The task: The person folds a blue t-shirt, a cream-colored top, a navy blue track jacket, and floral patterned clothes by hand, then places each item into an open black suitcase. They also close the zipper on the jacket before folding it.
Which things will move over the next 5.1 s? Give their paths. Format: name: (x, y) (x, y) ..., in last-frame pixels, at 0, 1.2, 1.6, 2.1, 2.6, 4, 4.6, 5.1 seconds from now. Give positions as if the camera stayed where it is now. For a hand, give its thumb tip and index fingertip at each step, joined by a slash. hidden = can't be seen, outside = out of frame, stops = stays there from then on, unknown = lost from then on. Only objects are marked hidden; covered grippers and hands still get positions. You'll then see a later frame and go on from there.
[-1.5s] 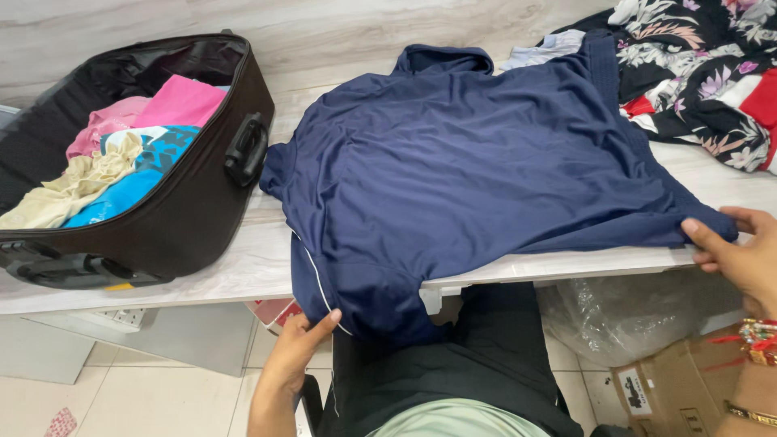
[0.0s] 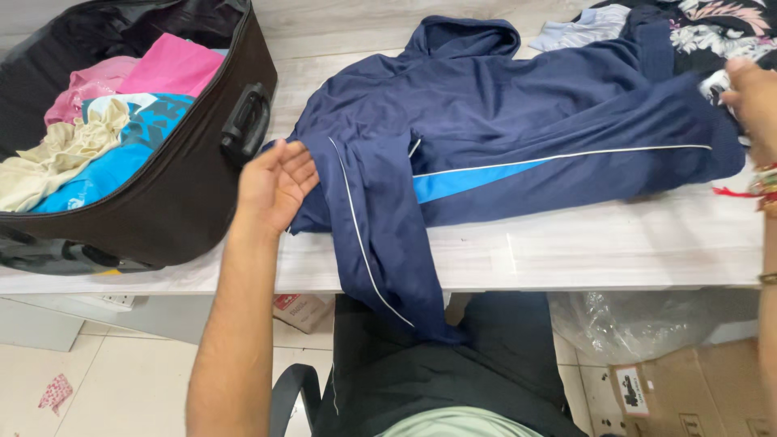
navy blue track jacket: (486, 140) (465, 133) (472, 117) (462, 116) (478, 103) (500, 142) (493, 136) (451, 152)
left hand: (294, 146)/(313, 147) (453, 194)/(458, 198) (422, 159)/(417, 159) (391, 138)/(384, 144) (389, 130)/(397, 111) (382, 86)/(370, 90) (347, 83)/(332, 71) (337, 170)/(338, 168)
right hand: (737, 119)/(740, 125) (422, 224)/(435, 231) (432, 195)/(446, 181) (540, 247)/(517, 223) (628, 130)/(628, 121) (625, 59)/(625, 50) (684, 112)/(694, 103) (523, 71)/(528, 74)

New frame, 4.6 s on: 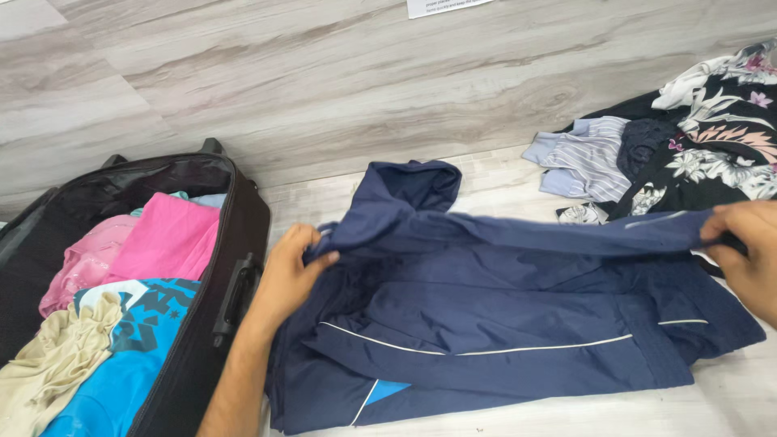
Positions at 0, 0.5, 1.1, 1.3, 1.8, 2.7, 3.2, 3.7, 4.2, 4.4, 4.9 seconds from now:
navy blue track jacket: (498, 303) (454, 319) (422, 323) (429, 329) (471, 347) (484, 326) (512, 327) (506, 329) (455, 330) (447, 323) (441, 327)
left hand: (334, 260)/(318, 250) (333, 349)/(334, 340) (313, 334)/(303, 291) (309, 325)/(304, 313) (306, 329)/(298, 326) (486, 324)/(480, 263) (667, 276)/(653, 218) (637, 274)/(676, 225) (544, 231)/(561, 224) (585, 316)/(585, 283) (602, 313)/(592, 292)
right hand: (708, 248)/(718, 243) (523, 237)/(529, 232) (403, 229)/(399, 225) (420, 231)/(421, 203) (681, 413)/(616, 355) (647, 265)/(671, 236) (696, 336)/(735, 363) (697, 330)/(746, 322) (591, 366)/(571, 345) (612, 385)/(596, 352) (597, 333)/(645, 306)

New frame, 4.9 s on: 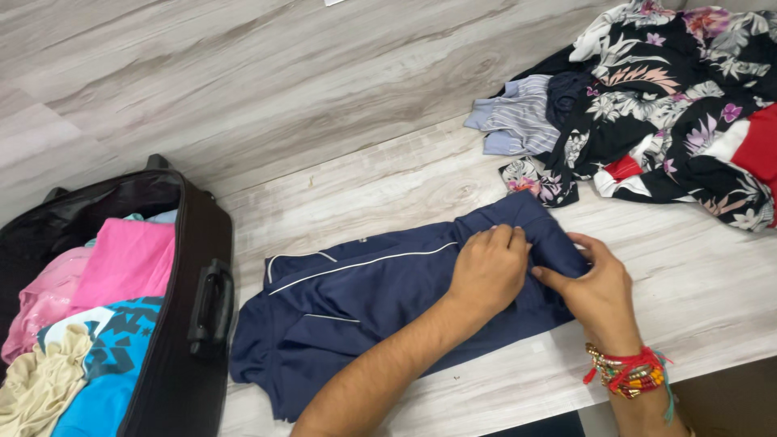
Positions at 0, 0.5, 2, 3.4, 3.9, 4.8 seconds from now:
navy blue track jacket: (401, 297) (453, 276) (425, 278) (432, 300) (396, 318) (89, 251)
left hand: (531, 248)/(520, 234) (422, 189)/(462, 215) (381, 270)/(382, 248) (369, 306)/(382, 304) (319, 342)/(324, 315) (12, 295)/outside
right hand: (534, 269)/(570, 237) (464, 273)/(451, 228) (498, 325)/(446, 273) (475, 240)/(507, 218) (426, 267)/(425, 283) (55, 263)/(103, 257)

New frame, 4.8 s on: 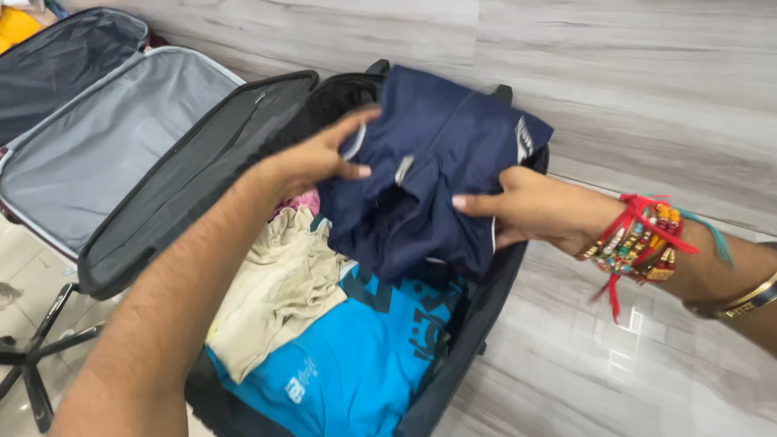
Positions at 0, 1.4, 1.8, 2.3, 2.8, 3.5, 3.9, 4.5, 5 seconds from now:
navy blue track jacket: (431, 170) (413, 201) stops
left hand: (367, 177)/(382, 116) outside outside outside outside/(731, 409) outside (711, 408)/(724, 323) outside outside
right hand: (453, 192)/(471, 203) outside outside outside outside outside outside outside outside

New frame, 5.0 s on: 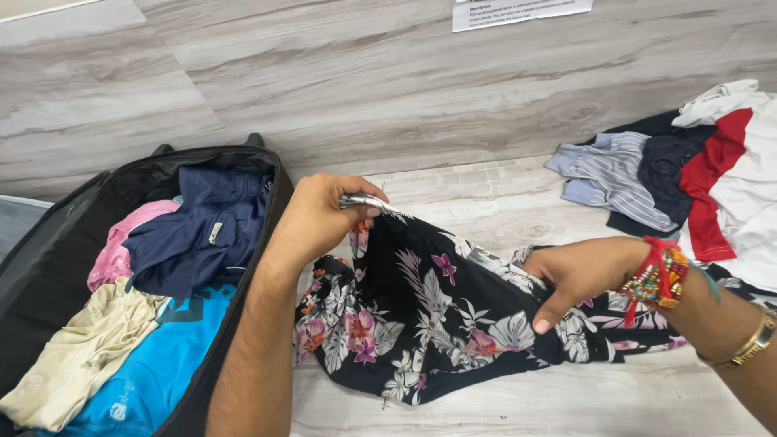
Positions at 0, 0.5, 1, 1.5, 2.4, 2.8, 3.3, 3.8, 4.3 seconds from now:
black floral pants: (467, 310) (500, 280) (523, 299) (525, 301) (520, 301) (519, 301) (520, 305) (516, 313) (515, 317)
left hand: (373, 215)/(382, 205) (357, 193)/(368, 175) (366, 339)/(389, 303) (430, 338)/(417, 300) (390, 328)/(409, 306) (397, 326)/(408, 307) (341, 323)/(348, 287) (310, 315)/(324, 294) (360, 331)/(370, 326)
right hand: (538, 330)/(521, 321) (573, 228)/(587, 200) (586, 373)/(578, 335) (544, 348)/(549, 332) (546, 353)/(542, 326) (554, 324)/(554, 333) (596, 342)/(581, 308) (673, 312)/(680, 291) (632, 331)/(630, 333)

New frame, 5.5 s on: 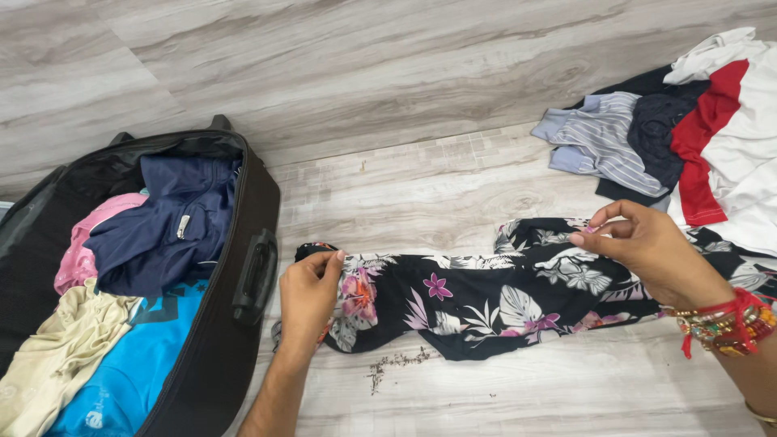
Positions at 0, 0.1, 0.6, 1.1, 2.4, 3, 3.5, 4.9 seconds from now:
black floral pants: (498, 294) (497, 295) (496, 283) (493, 286) (561, 397) (442, 146) (463, 287) (499, 299)
left hand: (343, 254)/(341, 257) (358, 252)/(360, 248) (466, 345)/(429, 297) (460, 349)/(445, 323) outside (313, 111)/(310, 57) (412, 183)/(414, 164) (499, 229)/(452, 169)
right hand: (576, 237)/(587, 230) (563, 231)/(574, 223) (475, 332)/(491, 311) (468, 365)/(459, 339) (535, 245)/(529, 236) (573, 184)/(579, 139) (526, 208)/(542, 183) (510, 223)/(512, 189)

